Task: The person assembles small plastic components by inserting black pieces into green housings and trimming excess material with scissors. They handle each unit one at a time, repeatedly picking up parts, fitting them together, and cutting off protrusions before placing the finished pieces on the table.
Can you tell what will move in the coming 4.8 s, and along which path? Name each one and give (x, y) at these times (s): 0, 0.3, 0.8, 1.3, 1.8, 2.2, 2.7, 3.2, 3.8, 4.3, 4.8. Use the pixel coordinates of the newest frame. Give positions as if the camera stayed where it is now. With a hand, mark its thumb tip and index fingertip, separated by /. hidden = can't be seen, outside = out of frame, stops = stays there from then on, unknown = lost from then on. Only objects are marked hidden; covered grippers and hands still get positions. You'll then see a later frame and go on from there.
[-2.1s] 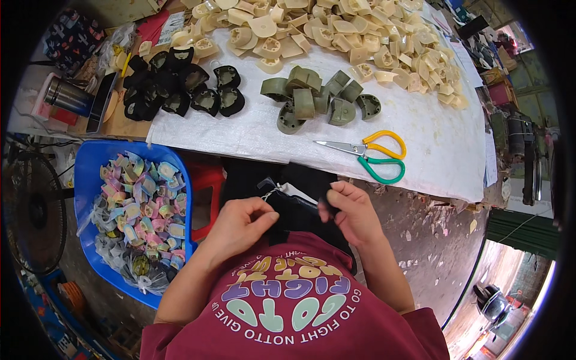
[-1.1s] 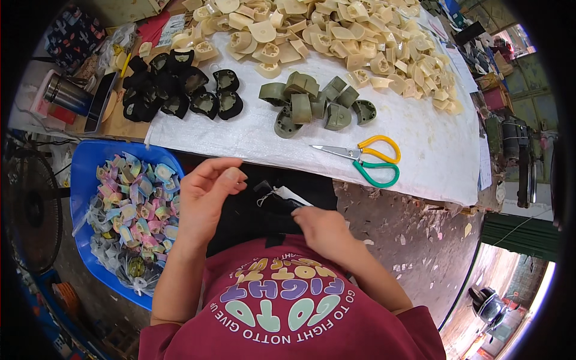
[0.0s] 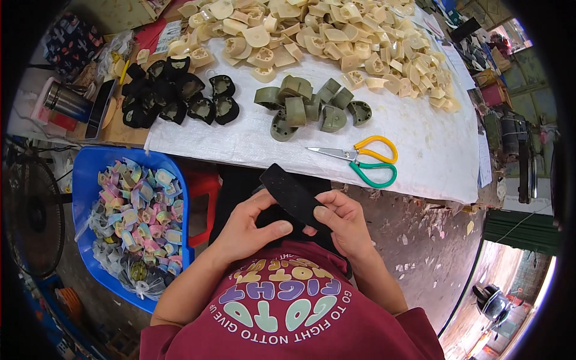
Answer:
scissors with yellow and green handles: (353, 156) (353, 156) (359, 163) (362, 222) (357, 234) (356, 237) (356, 246) (348, 255) (368, 220) (361, 143) (361, 143)
black fabric strip: (293, 196) (265, 192) (232, 207) (318, 197) (332, 214) (334, 216) (340, 223) (340, 236) (323, 214) (299, 181) (301, 188)
left hand: (288, 225)/(290, 200) (240, 170)/(258, 165) (223, 170)/(240, 171) (320, 199)/(323, 194) (332, 219)/(336, 219) (341, 220)/(341, 222) (345, 225)/(343, 229) (344, 239)/(341, 244) (328, 217)/(332, 214) (291, 195)/(292, 163) (289, 205)/(291, 163)
right hand: (317, 210)/(313, 200) (345, 186)/(342, 174) (388, 181)/(378, 159) (354, 256)/(368, 217) (352, 270)/(363, 230) (351, 269)/(363, 239) (349, 271)/(366, 256) (341, 277)/(353, 265) (363, 242)/(377, 223) (308, 192)/(305, 188) (304, 195)/(301, 198)

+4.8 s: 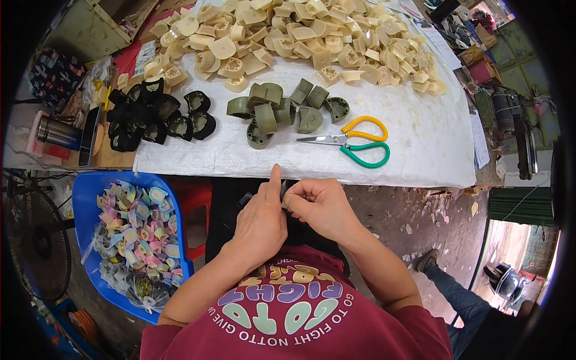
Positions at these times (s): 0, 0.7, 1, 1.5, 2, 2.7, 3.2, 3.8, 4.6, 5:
black fabric strip: (284, 193) (290, 194) (287, 195) (288, 196) (277, 223) (272, 226) (273, 221) (270, 217) (382, 191) (279, 155)
left hand: (275, 211)/(272, 169) (281, 210)/(282, 201) (278, 208)/(279, 205) (281, 209)/(282, 207) (254, 218)/(258, 224) (265, 221)/(266, 223) (268, 225)/(270, 223) (270, 221)/(272, 214) (253, 193)/(237, 172) (258, 147)/(250, 126)
right hand: (287, 200)/(285, 203) (295, 200)/(292, 203) (289, 200)/(289, 204) (294, 204)/(295, 207) (335, 211)/(334, 212) (276, 235)/(270, 217) (279, 225)/(280, 225) (281, 224)/(280, 223) (381, 184)/(380, 151) (280, 149)/(274, 140)

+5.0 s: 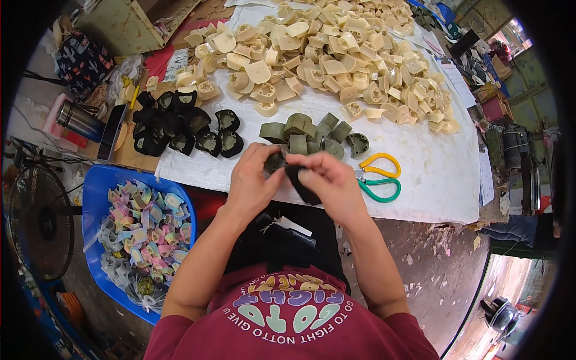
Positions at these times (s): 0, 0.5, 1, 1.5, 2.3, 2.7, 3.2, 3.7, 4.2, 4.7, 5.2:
black fabric strip: (302, 184) (301, 206) (306, 221) (303, 220) (334, 223) (332, 205) (325, 218) (322, 217) (309, 238) (310, 243) (294, 228)
green plastic housing: (275, 163) (256, 198) (275, 211) (274, 210) (284, 219) (298, 231) (286, 219) (297, 221) (292, 235) (293, 239) (285, 233)
left hand: (281, 172)/(276, 151) (239, 197)/(256, 177) (269, 229)/(275, 180) (283, 228)/(274, 180) (289, 238)/(270, 191) (296, 250)/(286, 199) (297, 237)/(285, 203) (297, 244)/(291, 207) (300, 254)/(296, 229) (300, 260)/(300, 233) (297, 252)/(295, 215)
right hand: (304, 178)/(298, 169) (306, 202)/(297, 180) (297, 219)/(296, 183) (299, 217)/(299, 183) (320, 224)/(308, 211) (320, 219)/(312, 215) (302, 224)/(306, 214) (315, 221)/(314, 209) (306, 225)/(304, 213) (308, 229)/(307, 222) (292, 250)/(294, 240)

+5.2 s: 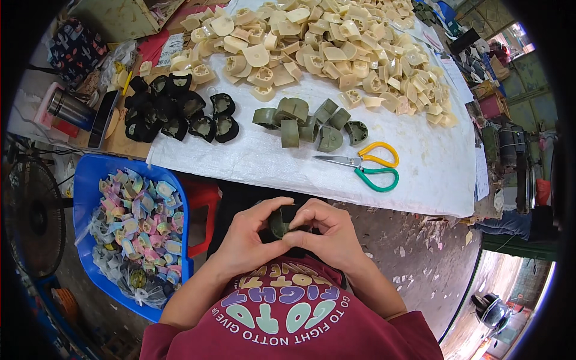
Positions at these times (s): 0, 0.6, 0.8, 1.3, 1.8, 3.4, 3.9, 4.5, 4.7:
black fabric strip: (291, 216) (291, 217) (289, 218) (286, 209) (285, 208) (284, 196) (278, 202) (265, 194) (259, 195)
green plastic housing: (282, 221) (282, 224) (283, 223) (284, 210) (285, 209) (294, 192) (279, 202) (279, 193) (272, 195)
left hand: (294, 242)/(292, 203) (291, 238)/(293, 200) (291, 237)/(294, 201) (284, 233)/(282, 192) (281, 226)/(277, 194) (293, 212)/(283, 166) (288, 218)/(267, 168) (272, 215)/(257, 166) (263, 213)/(253, 164)
right hand: (289, 239)/(291, 229) (291, 236)/(296, 229) (291, 237)/(298, 229) (292, 225)/(299, 216) (291, 222)/(293, 204) (308, 169)/(282, 170) (284, 185)/(273, 182) (283, 194)/(268, 171) (279, 194)/(265, 172)

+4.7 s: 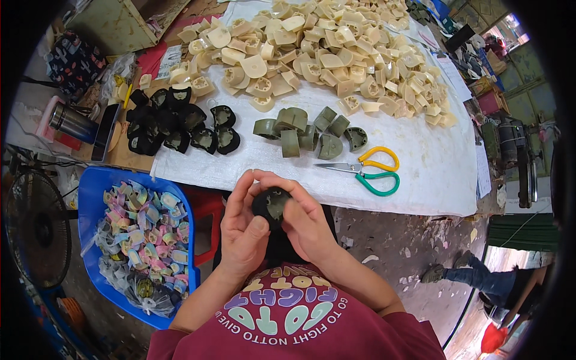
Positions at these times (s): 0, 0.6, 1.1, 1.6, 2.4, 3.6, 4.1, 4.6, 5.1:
black fabric strip: (261, 205) (270, 214) (268, 199) (276, 215) (274, 187) hidden (210, 122) stops
green plastic housing: (275, 204) (280, 213) (279, 198) (277, 200) (268, 195) hidden (210, 122) stops
black fabric strip: hidden hidden hidden hidden hidden (272, 244) (275, 235) (280, 210) (286, 219)
left hand: (266, 223)/(254, 175) (255, 209)/(261, 170) (286, 221)/(263, 172) (254, 198)/(267, 161) (254, 197)/(256, 162) (225, 137)/(219, 111) (257, 240)/(257, 224) (274, 223)/(275, 213) (277, 226)/(281, 221)
right hand: (280, 204)/(266, 182) (281, 205)/(268, 193) (290, 186)/(282, 166) (264, 224)/(271, 177) (273, 212)/(265, 183) (270, 243)/(276, 234) (278, 233)/(282, 229) (283, 217)/(284, 214) (291, 218)/(289, 222)

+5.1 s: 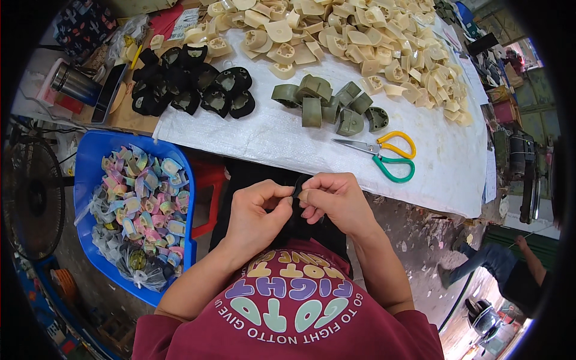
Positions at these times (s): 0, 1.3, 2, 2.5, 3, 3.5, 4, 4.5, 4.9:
black fabric strip: (298, 193) (348, 224) (353, 165) (343, 125) (316, 189) (316, 189) (323, 188) (325, 177) (349, 173)
green plastic housing: (311, 112) (311, 112) (311, 112) (274, 122) (283, 173) (290, 175) (285, 178) (290, 179) (306, 199)
left hand: (288, 200)/(292, 195) (263, 205)/(262, 208) (324, 127)/(305, 96) (271, 133)/(270, 107) (275, 173)/(280, 139) (287, 199)/(281, 140) (296, 187)/(290, 149) (303, 197)/(282, 141) (313, 223)/(304, 165)
right hand: (304, 193)/(301, 198) (402, 229)/(387, 213) (352, 166)/(350, 138) (350, 111)/(342, 104) (311, 189)/(310, 140) (315, 190)/(316, 136) (310, 192)/(315, 142) (310, 209)/(296, 185) (335, 189)/(323, 182)

